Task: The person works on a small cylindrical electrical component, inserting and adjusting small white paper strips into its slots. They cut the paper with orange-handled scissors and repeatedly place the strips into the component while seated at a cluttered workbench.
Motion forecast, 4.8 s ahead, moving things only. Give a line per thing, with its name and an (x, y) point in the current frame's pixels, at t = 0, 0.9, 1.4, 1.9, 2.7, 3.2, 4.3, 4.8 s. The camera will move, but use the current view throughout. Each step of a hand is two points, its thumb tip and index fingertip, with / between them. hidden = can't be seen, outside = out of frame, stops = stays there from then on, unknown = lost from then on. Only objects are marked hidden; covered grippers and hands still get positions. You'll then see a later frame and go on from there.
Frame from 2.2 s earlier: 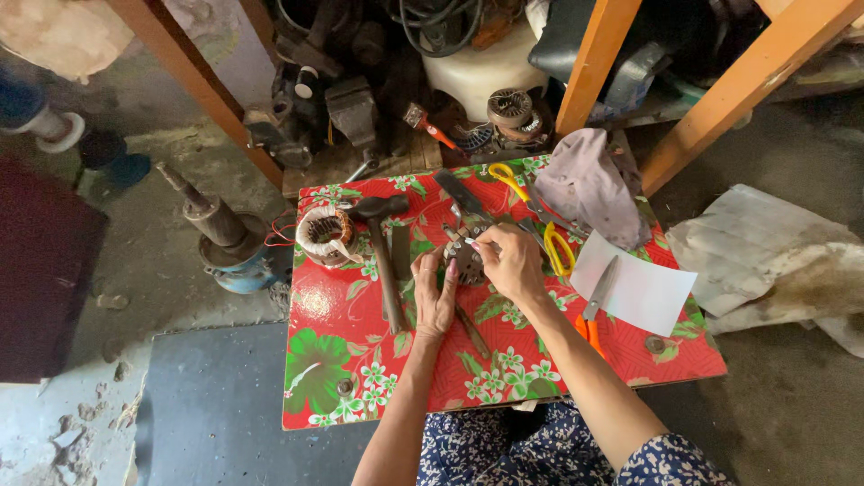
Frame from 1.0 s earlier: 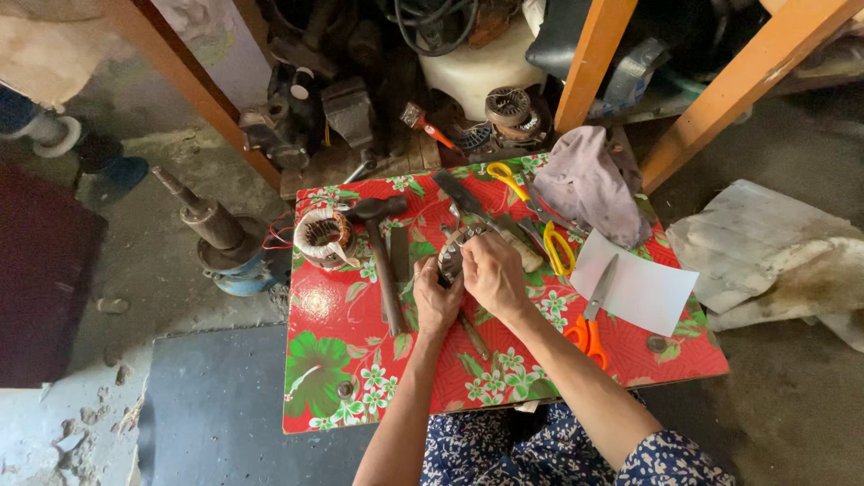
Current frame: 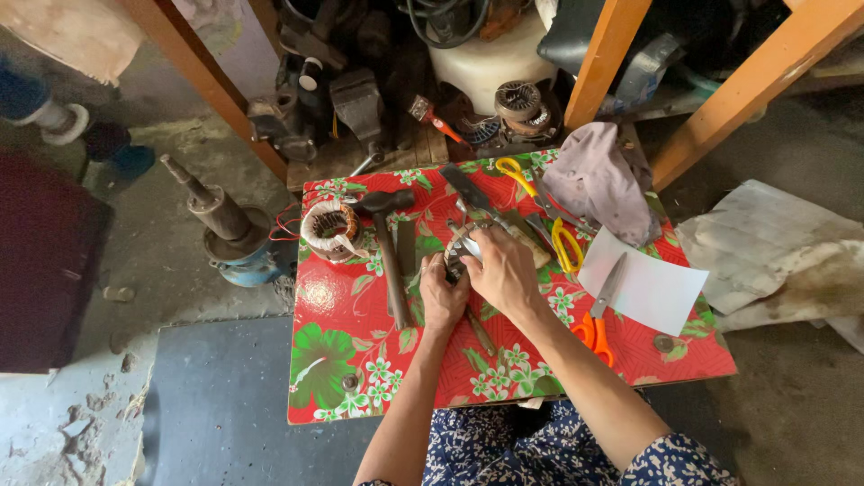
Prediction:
slotted round metal stator: (458, 255) (458, 255) (470, 250) (474, 250) (477, 250) (486, 255) (475, 250) (472, 250)
long white paper strip: (471, 247) (473, 246) (484, 253) (480, 254) (494, 251) (520, 258) (483, 247) (495, 253)
left hand: (466, 269)/(455, 259) (468, 270)/(456, 262) (474, 269)/(455, 265) (471, 271)/(450, 259) (474, 258)/(457, 249) (491, 270)/(477, 265) (469, 257)/(456, 264) (471, 257)/(454, 268)
right hand: (465, 257)/(474, 241) (467, 244)/(472, 240) (511, 253)/(529, 228) (513, 257)/(522, 242) (519, 252)/(527, 239) (544, 247)/(543, 232) (533, 261)/(519, 259) (509, 250)/(510, 261)

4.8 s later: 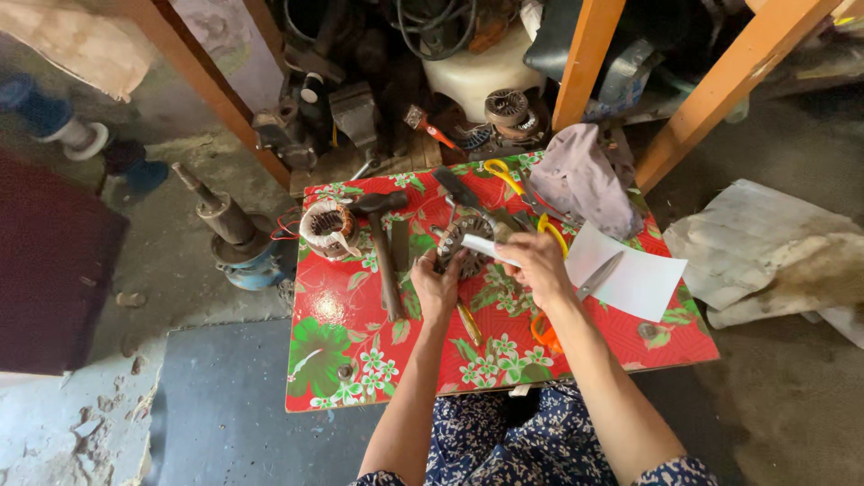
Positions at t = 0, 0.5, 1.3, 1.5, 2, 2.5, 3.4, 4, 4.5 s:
long white paper strip: (483, 247) (492, 234) (483, 258) (475, 250) (468, 259) (466, 246) (457, 229) stops
left hand: (462, 253)/(447, 264) (484, 269)/(485, 267) (473, 272)/(478, 271) (467, 266)/(469, 265) (460, 276)/(463, 276) (457, 262)/(453, 257) (464, 263)/(449, 259) stops
right hand: (496, 243)/(499, 255) (494, 258)/(485, 251) (487, 277)/(485, 273) (480, 282)/(479, 274) (472, 276)/(474, 274) (467, 259)/(470, 259) (468, 235)/(472, 234) stops

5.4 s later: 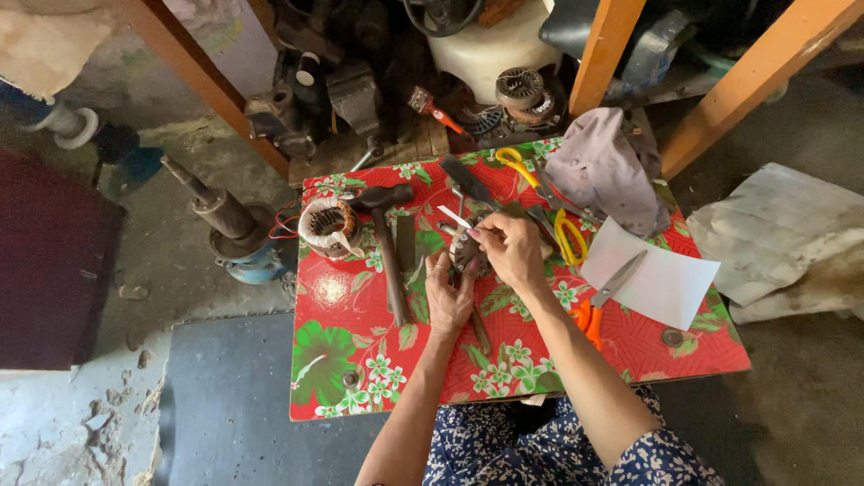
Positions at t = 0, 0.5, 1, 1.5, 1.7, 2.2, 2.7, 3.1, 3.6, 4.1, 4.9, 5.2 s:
long white paper strip: (455, 217) (455, 220) (448, 219) (442, 237) (434, 241) (439, 229) (443, 224) (445, 220) (445, 217) (441, 213) (450, 208) (449, 210)
left hand: (474, 263)/(460, 254) (475, 264)/(461, 255) (475, 262)/(462, 256) (472, 252)/(455, 242) (468, 246)/(462, 242) (472, 235)/(462, 240) (476, 233)/(463, 239) (476, 233)/(461, 235) (479, 231)/(463, 230) (457, 219)/(461, 225) stops
right hand: (475, 230)/(479, 230) (474, 230)/(481, 233) (507, 245)/(506, 242) (497, 253)/(495, 238) (497, 251)/(497, 239) (494, 246)/(495, 240) stops

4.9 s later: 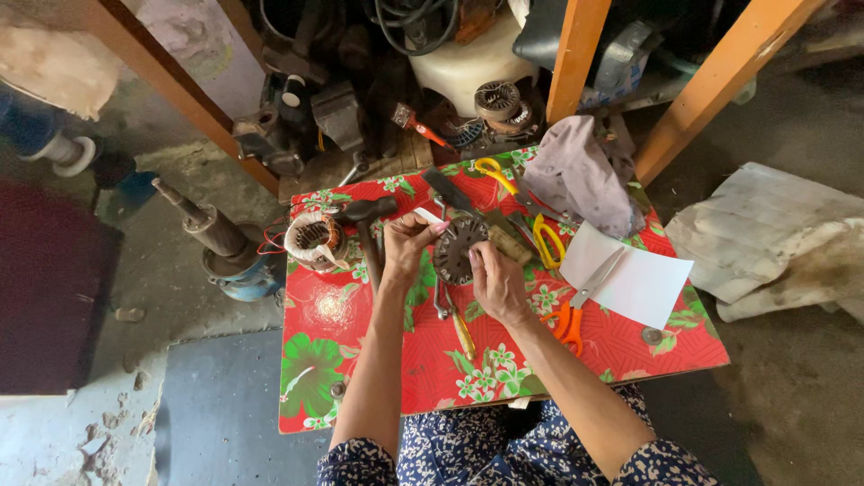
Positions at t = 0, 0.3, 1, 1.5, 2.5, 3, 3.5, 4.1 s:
long white paper strip: (429, 217) (428, 219) (418, 215) (450, 231) (524, 267) (511, 264) (512, 261) (518, 268)
orange-handled scissors: (576, 301) (576, 301) (576, 301) (576, 301) (571, 305) (575, 304) (598, 332) (557, 332)
left hand: (441, 225)/(435, 228) (443, 231)/(439, 231) (433, 223)/(433, 229) (451, 238)/(452, 238) (509, 285)/(510, 280) (501, 284)/(503, 275) stops
right hand: (472, 253)/(475, 250) (467, 256)/(473, 252) (470, 254)/(473, 250) (478, 253)/(482, 254) (537, 332)/(560, 315) (549, 340)/(569, 311) (596, 382)/(601, 344) (577, 368)/(568, 348)

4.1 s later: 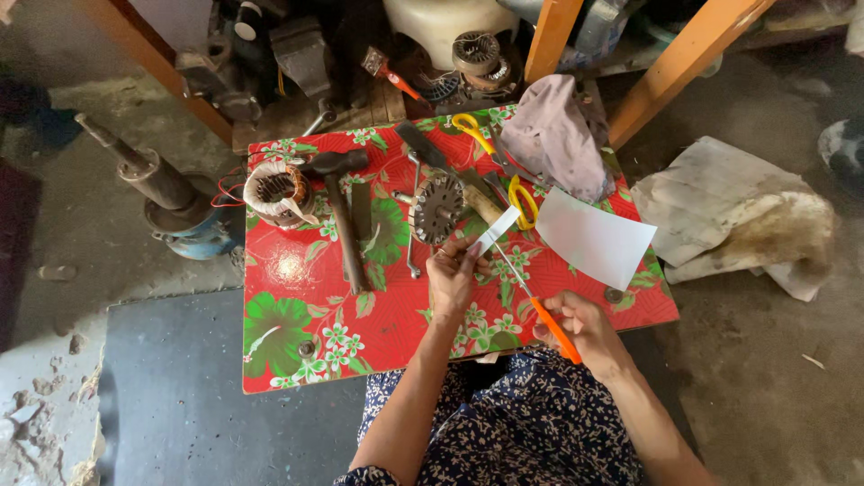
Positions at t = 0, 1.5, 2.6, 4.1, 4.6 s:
slotted round metal stator: (437, 208) (437, 208) (437, 208) (426, 222) (423, 219)
long white paper strip: (495, 231) (509, 236) (514, 229) stops
short white paper piece: hidden hidden (492, 249) (423, 204) (422, 201)
orange-handled scissors: (531, 296) (521, 294) (529, 275) (543, 279) (543, 279)
left hand: (477, 247)/(479, 240) (482, 252)/(484, 246) (482, 248)/(482, 242) (444, 238)/(413, 222) (436, 237)/(421, 224)
right hand: (549, 330)/(540, 311) (524, 319)/(534, 311) (518, 282)/(531, 268) (431, 202)/(436, 197) (431, 199)/(434, 199)

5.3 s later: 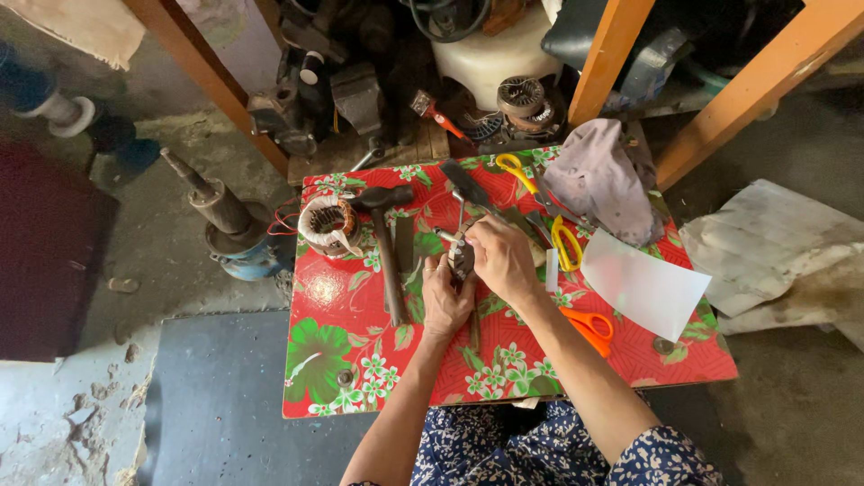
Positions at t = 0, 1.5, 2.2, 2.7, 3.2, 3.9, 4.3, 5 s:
slotted round metal stator: (460, 257) (468, 257) (474, 246) (475, 247) (477, 248) (476, 246) (475, 247) (494, 245)
left hand: (472, 277)/(459, 264) (478, 274)/(462, 255) (473, 262)/(447, 244) (472, 236)/(454, 233) (471, 237)/(458, 231) (475, 241)/(459, 232) (432, 226)/(445, 220) (482, 257)/(468, 232)
right hand: (473, 240)/(472, 237) (467, 238)/(475, 240) (499, 248)/(502, 241) (497, 247)/(500, 240) (500, 247)/(500, 243) (499, 245)/(500, 248) (491, 252)/(496, 246) (515, 240)/(510, 234)

